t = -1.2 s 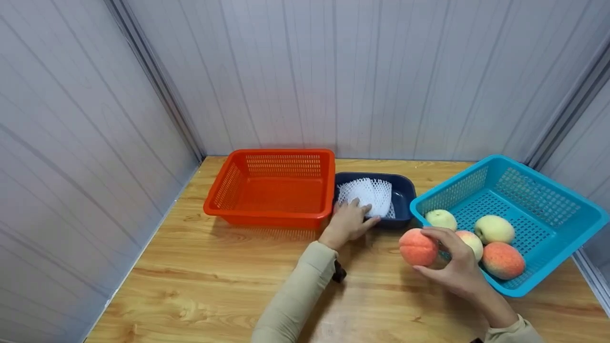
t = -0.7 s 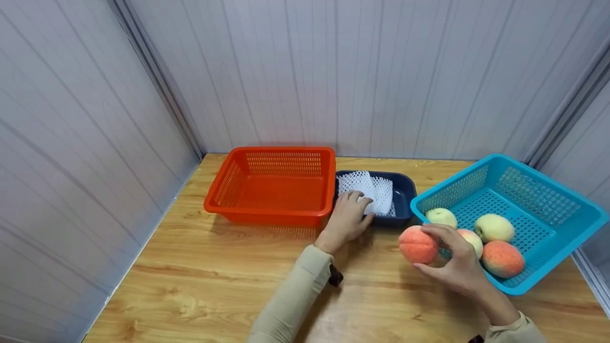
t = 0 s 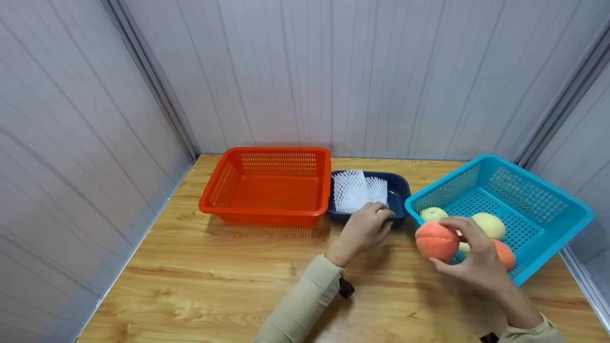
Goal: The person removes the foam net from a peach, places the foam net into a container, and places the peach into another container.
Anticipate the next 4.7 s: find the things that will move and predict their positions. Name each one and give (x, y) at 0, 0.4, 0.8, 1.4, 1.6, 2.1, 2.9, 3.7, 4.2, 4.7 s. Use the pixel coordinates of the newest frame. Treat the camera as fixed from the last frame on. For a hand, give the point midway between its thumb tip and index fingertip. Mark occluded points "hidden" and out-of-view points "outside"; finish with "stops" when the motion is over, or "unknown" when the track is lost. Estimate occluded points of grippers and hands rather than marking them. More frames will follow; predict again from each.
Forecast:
pink-orange peach: (437, 241) (460, 221) (466, 211) (471, 204) (472, 201) (464, 197) (460, 205) (457, 209) stops
left hand: (390, 217) (413, 220) (422, 220) (422, 225) stops
right hand: (431, 239) (452, 219) (457, 209) (463, 202) (462, 196) (455, 189) (449, 196) stops

